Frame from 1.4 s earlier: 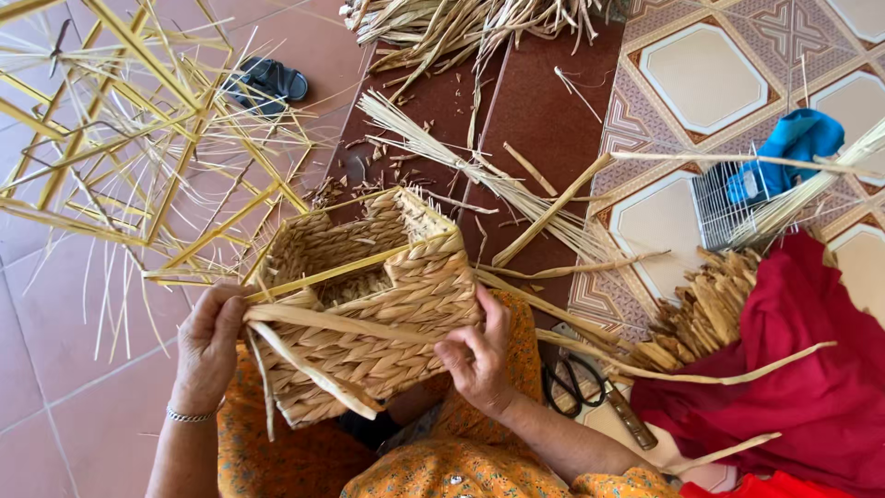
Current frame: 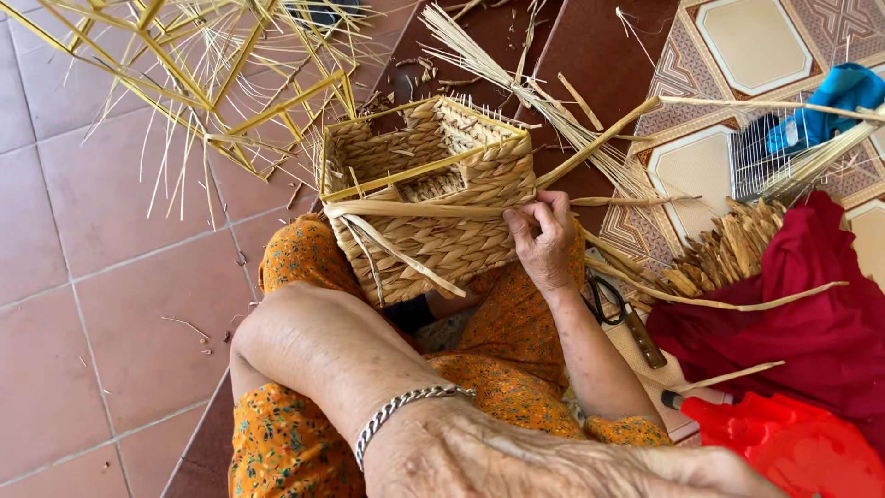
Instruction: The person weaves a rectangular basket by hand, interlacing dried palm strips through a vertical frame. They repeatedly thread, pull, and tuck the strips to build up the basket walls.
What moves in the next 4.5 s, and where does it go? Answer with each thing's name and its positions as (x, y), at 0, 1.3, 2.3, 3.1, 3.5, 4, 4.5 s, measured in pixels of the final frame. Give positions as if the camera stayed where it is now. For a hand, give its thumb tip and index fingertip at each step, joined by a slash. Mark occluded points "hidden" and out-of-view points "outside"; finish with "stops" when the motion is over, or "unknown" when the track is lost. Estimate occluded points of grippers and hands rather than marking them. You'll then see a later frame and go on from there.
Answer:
wide tan palm strip: (449, 212) (464, 220) (446, 202) (445, 190) (473, 224) (476, 211) (487, 205)
short pale palm strip: (404, 257) (404, 257) (420, 261) (418, 258) (445, 256) (374, 234) (381, 219)
long thin tan palm strip: hidden hidden (429, 271) (423, 273) (437, 272) (399, 235) (408, 231)
left hand: outside (383, 250)/(399, 246) (368, 219)/(378, 188) (369, 231)/(364, 217) (393, 195)/(369, 195) (382, 190)/(373, 172) (379, 184)/(369, 176)
right hand: (505, 211)/(522, 214) (502, 215)/(518, 217) (437, 204)/(443, 196) (394, 206)/(426, 193) (413, 223)/(440, 234) (401, 261)/(405, 243) (436, 236)/(444, 245)

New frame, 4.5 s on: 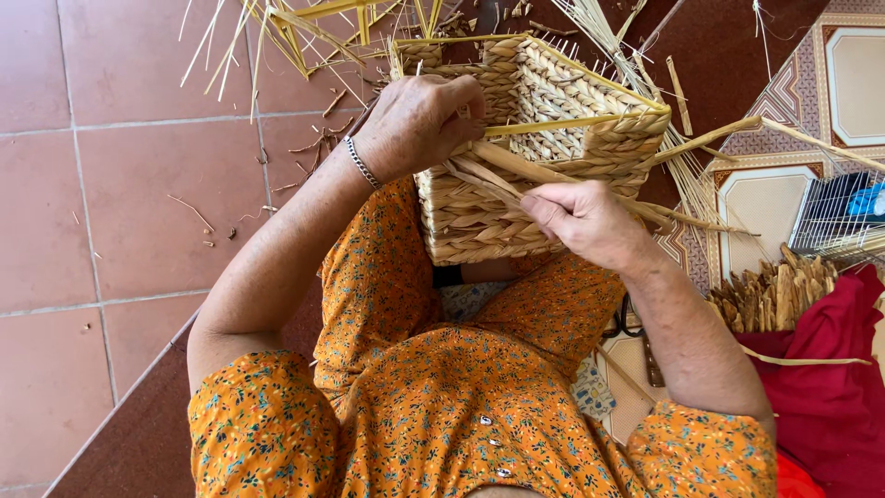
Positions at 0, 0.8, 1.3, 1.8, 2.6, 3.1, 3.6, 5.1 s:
rectangular woven basket: (523, 145) (524, 154) (535, 158) (528, 162) (521, 156) (514, 161) (516, 153) (528, 155)
wide tan palm strip: (595, 192) (591, 211) (589, 211) (585, 215) (604, 220) (581, 239) (575, 234) (600, 228)
short pale palm strip: (484, 176) (569, 159) (578, 145) (548, 117) (523, 131) (468, 143) (474, 186) hidden
long thin tan palm strip: (491, 191) (576, 186) (645, 182) (661, 143) (572, 97) (536, 94) (579, 150) (570, 221)
left hand: (478, 128)/(470, 115) (496, 171)/(503, 156) (506, 169)/(511, 155) (498, 160)/(497, 133) (425, 139)/(438, 126) (465, 170)/(491, 161) (464, 183)/(498, 169) (450, 102)/(477, 94)
right hand: (522, 207)/(525, 219) (595, 225)/(594, 197) (666, 210)/(675, 168) (869, 159)/(882, 167) (519, 169)/(520, 160) (490, 183)/(494, 176) (464, 216)/(483, 177) (517, 215)/(529, 196)

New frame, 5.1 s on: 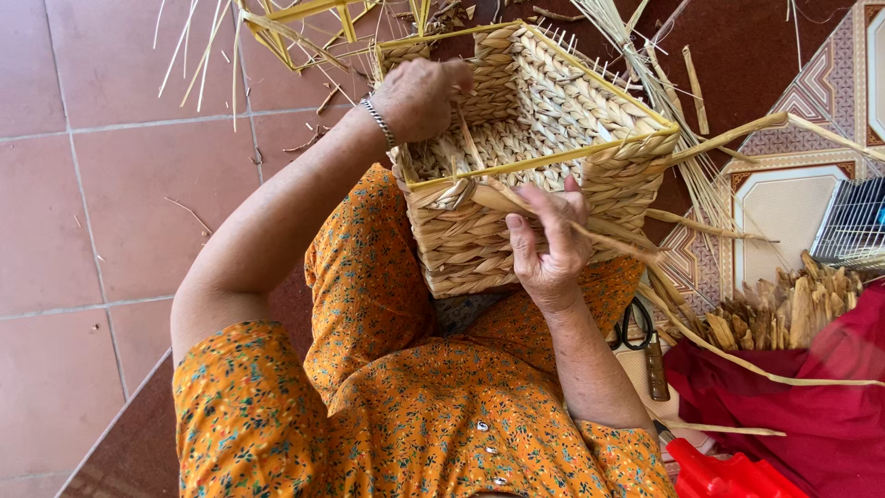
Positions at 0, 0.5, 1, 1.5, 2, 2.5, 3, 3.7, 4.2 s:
wide tan palm strip: (595, 231) (593, 220) (592, 219) (592, 218) (584, 222) (585, 222) (514, 207) (500, 196) (516, 200)
long thin tan palm strip: (567, 221) (437, 83) (449, 90) (440, 76) (528, 116) (534, 86) (545, 145) (501, 140) (499, 128)
left hand: (446, 100)/(474, 91) (391, 4)/(380, 23) (423, 80)/(399, 67) (429, 98)/(374, 109) (490, 158)/(476, 167) (510, 137)/(500, 146) (524, 149)/(516, 147) (472, 147)/(487, 63) (476, 184)/(467, 169)
right hand: (511, 217)/(522, 197) (508, 212)/(517, 192) (501, 207)/(505, 193) (501, 200)/(503, 193) (490, 205)/(495, 203) (492, 202)/(495, 202) (520, 199)/(528, 188) (506, 194)/(522, 171) (524, 161)/(543, 165)

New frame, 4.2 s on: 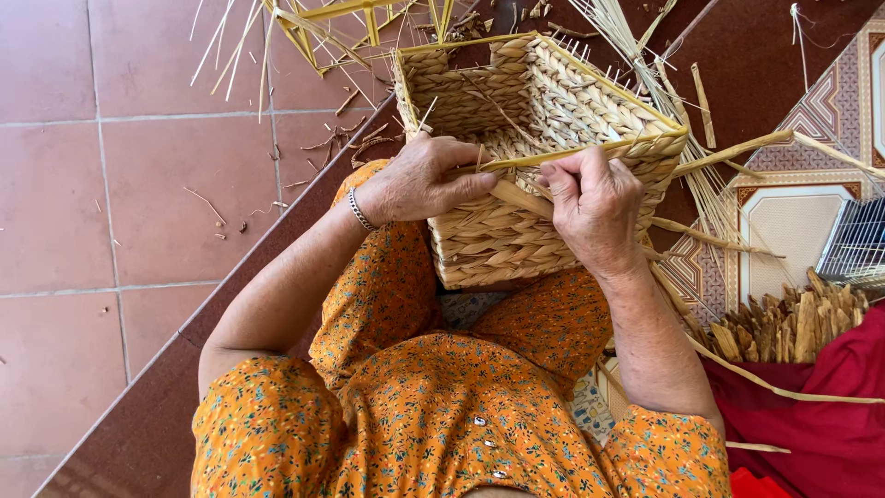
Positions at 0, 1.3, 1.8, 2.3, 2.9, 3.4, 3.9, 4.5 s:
wide tan palm strip: (532, 203) (606, 217) (572, 204) (672, 191) (677, 186) (681, 193) (638, 170) (414, 87)
long thin tan palm strip: (519, 131) (566, 199) (511, 318) (479, 307) (473, 303) (467, 298) (465, 304) (476, 309)
left hand: (493, 185)/(484, 170) (533, 193)/(529, 174) (504, 179)/(503, 165) (499, 186)/(502, 170) (490, 80)/(502, 68) (522, 144)/(550, 132) (524, 147)/(523, 144) outside
right hand: (542, 165)/(561, 170) (508, 265)/(518, 235) (570, 216)/(577, 204) (541, 160)/(562, 136) (536, 144)/(552, 144) (520, 156)/(565, 142) (496, 203)/(498, 170) (513, 197)/(500, 164)

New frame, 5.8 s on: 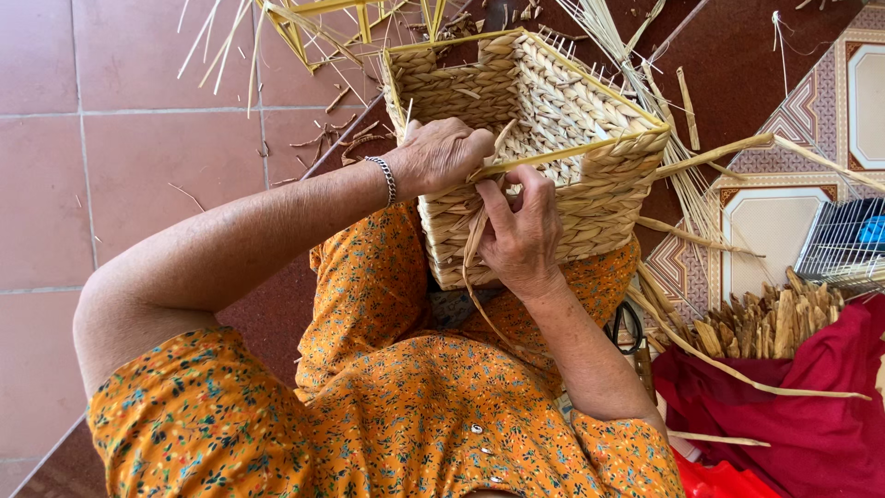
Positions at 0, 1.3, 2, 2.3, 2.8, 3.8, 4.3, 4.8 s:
wide tan palm strip: (501, 138) (497, 177) (487, 300) (423, 290) (392, 303) (299, 129) (490, 328) (488, 333)
long thin tan palm strip: (477, 304) (498, 316) (498, 316) (498, 316) (511, 279) (588, 267) (563, 266) (542, 236)
left hand: (479, 152)/(472, 165) (482, 183)/(474, 137) (479, 177)/(475, 145) (484, 175)/(475, 125) (488, 215)/(489, 189) (434, 188)/(432, 224) (489, 279)/(507, 263) (490, 207)/(496, 155)
right hand: (480, 201)/(480, 175) (515, 179)/(517, 188) (508, 384)/(518, 377) (399, 401)/(408, 388) (497, 217)/(542, 168) (539, 161)/(543, 172) (498, 183)/(494, 181) (527, 187)/(510, 176)

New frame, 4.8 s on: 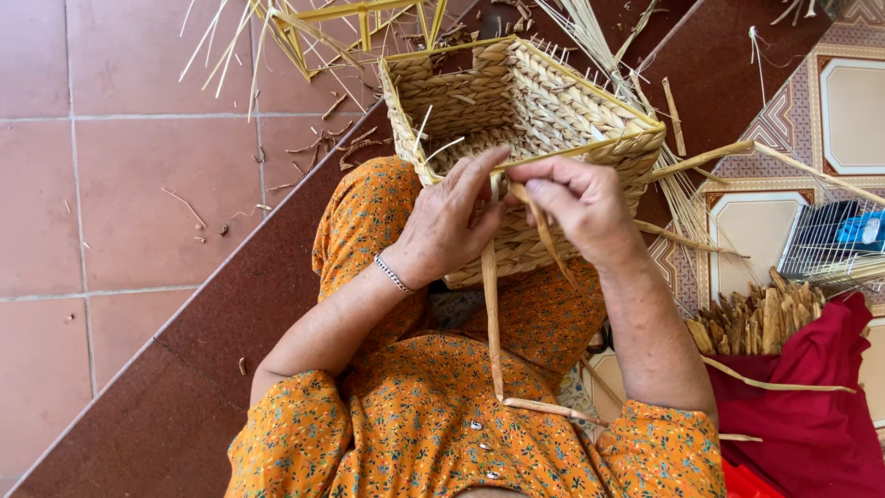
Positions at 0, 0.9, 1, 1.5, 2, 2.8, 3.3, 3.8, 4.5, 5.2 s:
rectangular woven basket: (520, 159) (518, 157) (518, 155) (516, 153) (517, 154) (515, 151) (526, 159) (504, 149) (516, 173) (506, 174)
wide tan palm strip: (494, 329) (490, 319) (489, 317) (492, 319) (489, 313) (484, 314) (492, 319) (413, 284) (410, 277) (390, 288)
long thin tan palm strip: (545, 235) (488, 271) (508, 264) (504, 228) (300, 306) (304, 359) (283, 349) (389, 140) (422, 137) (406, 145)
long curved palm strip: (747, 382) (747, 382) (747, 382) (747, 382) (747, 382) (747, 382) (747, 382) (747, 382) (663, 346) (599, 366)
left hand: (493, 206)/(498, 153) (462, 196)/(452, 152) (467, 191)/(459, 157) (476, 225)/(490, 194) (443, 199)/(447, 180) (436, 212)/(423, 213) (434, 212)/(421, 220) (369, 168)/(360, 185) (399, 161)/(380, 179) (382, 170)/(365, 185)
right hand: (529, 185)/(512, 175) (489, 180)/(491, 165) (490, 176)/(490, 163) (465, 182)/(481, 169) (465, 174)/(479, 173) (463, 197)/(473, 178) (461, 177)/(477, 185) (619, 234)/(622, 234) (656, 340)/(654, 346) (649, 318)/(651, 322)

